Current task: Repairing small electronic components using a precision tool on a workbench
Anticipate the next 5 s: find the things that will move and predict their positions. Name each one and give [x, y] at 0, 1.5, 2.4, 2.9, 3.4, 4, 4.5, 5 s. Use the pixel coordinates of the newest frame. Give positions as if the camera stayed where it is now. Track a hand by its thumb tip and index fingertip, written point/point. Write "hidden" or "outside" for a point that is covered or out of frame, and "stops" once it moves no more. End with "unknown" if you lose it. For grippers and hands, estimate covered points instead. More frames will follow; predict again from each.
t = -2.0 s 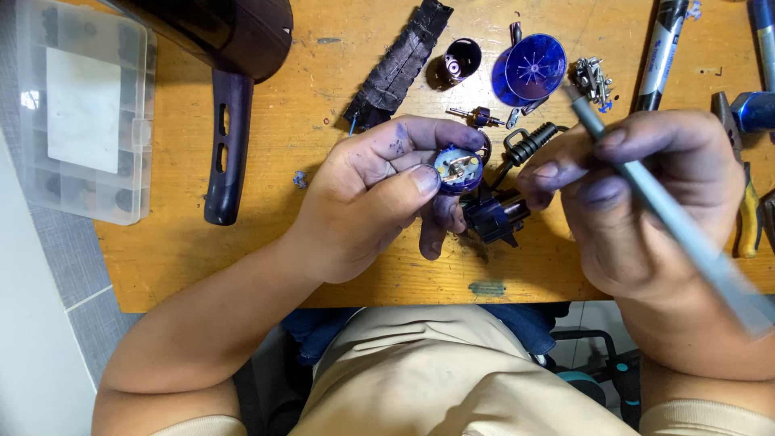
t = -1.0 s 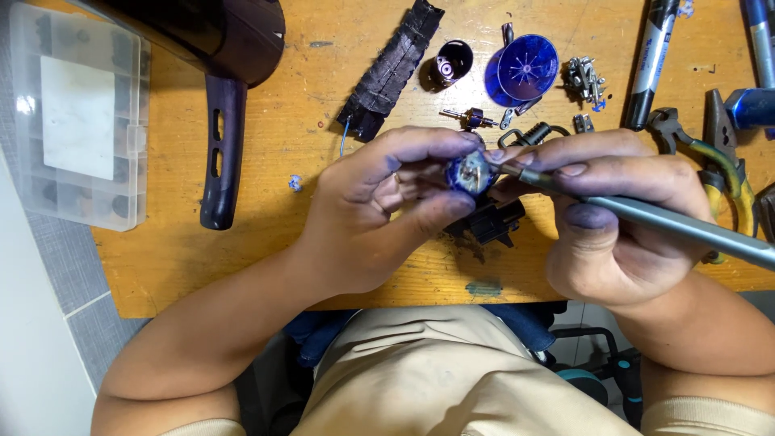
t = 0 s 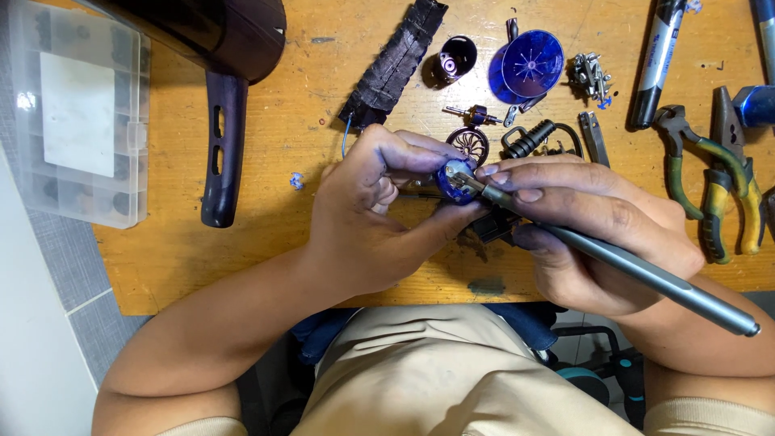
grey precision screwdriver: [605, 254] [561, 260] [564, 260] [553, 266] [553, 265] [548, 266] stops
left hand: [474, 214]/[432, 170] [461, 197]/[434, 158] [460, 198]/[435, 160] [459, 196]/[433, 159] stops
right hand: [522, 232]/[524, 198] [494, 218]/[497, 197] [493, 217]/[496, 200] [484, 228]/[494, 203] [486, 224]/[493, 202] [487, 219]/[491, 202] [489, 225]/[492, 201] [486, 227]/[489, 199]

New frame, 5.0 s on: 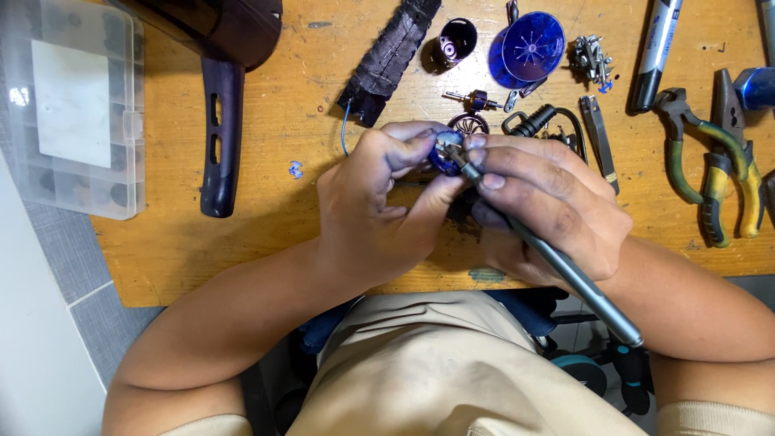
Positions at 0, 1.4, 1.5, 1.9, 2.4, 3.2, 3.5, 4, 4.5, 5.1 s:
small round blue motor end cap: [447, 154] [456, 151] [453, 160] [423, 217] [423, 217] hidden hidden hidden [423, 212] [423, 215]
grey precision screwdriver: [542, 247] [614, 147] [605, 158] [488, 229] [480, 213] [460, 232] [443, 249] [467, 221] [440, 281] [435, 294]
left hand: [458, 176]/[421, 147] [472, 172]/[449, 147] [470, 179]/[451, 163] [423, 235]/[424, 203] [426, 234]/[418, 199] [422, 237]/[417, 201] [414, 245]/[418, 197] [425, 236]/[418, 201] [409, 252]/[419, 198] [410, 244]/[417, 201]
right hand: [486, 211]/[489, 183] [494, 145]/[495, 130] [488, 160]/[492, 144] [438, 227]/[436, 216] [429, 214]/[438, 213] [422, 225]/[431, 218] [428, 231]/[425, 222] [428, 222]/[437, 216] [429, 247]/[421, 228] [430, 255]/[421, 233]

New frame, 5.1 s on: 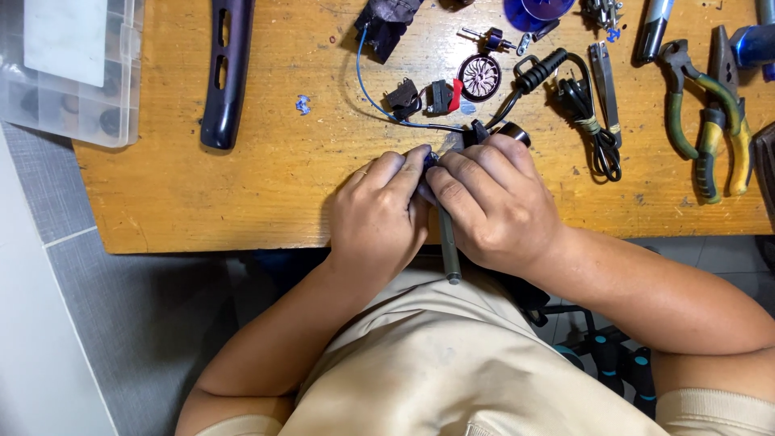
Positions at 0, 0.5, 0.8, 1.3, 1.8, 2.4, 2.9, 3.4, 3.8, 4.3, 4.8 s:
small round blue motor end cap: [430, 162] [432, 148] [496, 64] [472, 53] [482, 62] [479, 85] [480, 85] [478, 80] [480, 84] stops
grey precision screwdriver: [446, 230] [645, 118] [626, 57] [616, 98] [677, 89] [642, 127] [623, 139] [601, 148] [624, 140] [648, 123] [645, 122]
left hand: [415, 193]/[425, 147] [436, 172]/[433, 130] [494, 104]/[488, 45] [453, 51]/[495, 43] [459, 65]/[502, 59] [482, 122]/[470, 72] [482, 123]/[471, 70] [481, 118]/[470, 67] [475, 116]/[470, 74] stops
right hand: [442, 188]/[432, 169] [540, 107]/[525, 93] [608, 60]/outside [632, 96]/[612, 41] [611, 89]/[599, 66] [562, 114]/[557, 89] [547, 124]/[546, 96] [524, 128]/[534, 101] [547, 126]/[550, 106] [570, 109]/[565, 89] [557, 107]/[558, 92]

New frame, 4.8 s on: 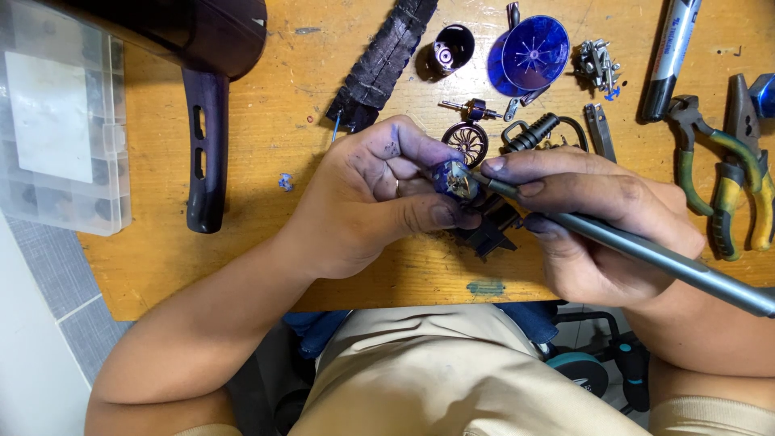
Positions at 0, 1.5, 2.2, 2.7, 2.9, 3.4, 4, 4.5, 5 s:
small round blue motor end cap: [455, 182] [425, 126] [431, 144] [440, 151] [440, 152] [439, 151] [437, 161] [434, 159] [431, 158]
grey precision screwdriver: [624, 242] [625, 243] [516, 174] [511, 174] [510, 174] [508, 174] [488, 174] [485, 173] [481, 170]
left hand: [448, 215]/[444, 167] [434, 158]/[414, 113] [446, 176]/[427, 119] [453, 185]/[433, 126] [453, 186]/[434, 127] [454, 186]/[435, 128] [445, 183]/[429, 132] [441, 182]/[430, 132] [436, 181]/[431, 133]
right hand: [531, 214]/[533, 194] [606, 221]/[588, 132] [501, 188]/[503, 151] [507, 182]/[502, 157] [507, 183]/[503, 159] [509, 186]/[500, 159] [502, 191]/[498, 168] [494, 193]/[493, 172] [492, 191]/[494, 174]

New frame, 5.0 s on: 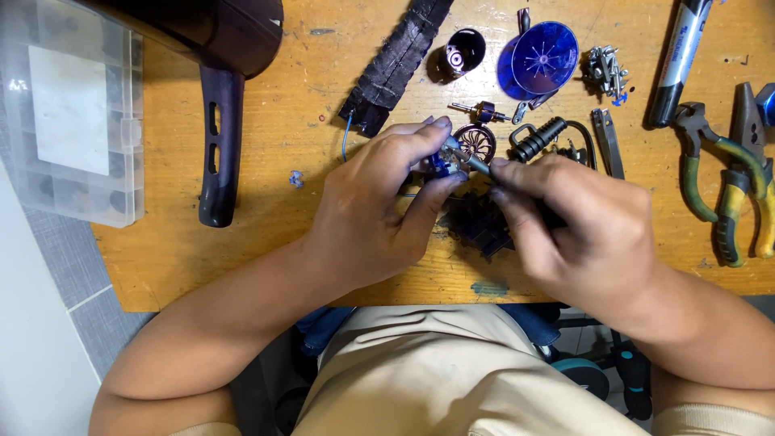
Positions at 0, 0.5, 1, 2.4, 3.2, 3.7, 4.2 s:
left hand: [447, 181]/[443, 134] [446, 172]/[436, 129] [447, 170]/[441, 127] [448, 178]/[435, 164] [451, 179]/[428, 149] stops
right hand: [501, 193]/[504, 175] [501, 186]/[495, 169] [499, 177]/[489, 171] [512, 188]/[500, 181] [491, 188]/[491, 172] [491, 187]/[487, 169] [493, 187]/[494, 172]

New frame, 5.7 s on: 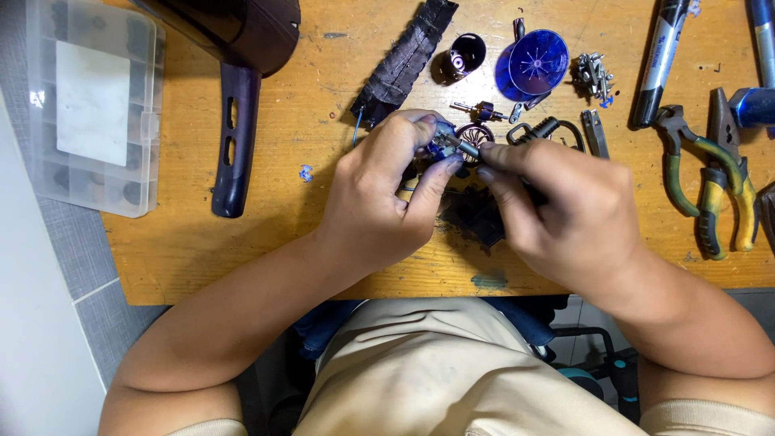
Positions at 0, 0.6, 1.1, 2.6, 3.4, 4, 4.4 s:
small round blue motor end cap: [441, 142] [452, 139] [456, 140] [458, 155] [468, 168] [474, 167] [473, 163]
grey precision screwdriver: [482, 156] [505, 161] [510, 157] [642, 131] [641, 138] stops
cutting pliers with green-yellow handles: [691, 155] [691, 155] [691, 155] [691, 155] [706, 137] [593, 191] [553, 201]
left hand: [445, 162]/[431, 132] [468, 166]/[442, 130] [465, 173]/[440, 131] [464, 179]/[479, 126] [474, 195]/[485, 143] [470, 188]/[495, 137] [467, 188]/[498, 143]
right hand: [494, 174]/[490, 158] [507, 178]/[506, 152] [512, 180]/[509, 151] [661, 143]/[675, 119] [671, 157]/[702, 140] [587, 203]/[605, 214] [545, 208]/[592, 226]

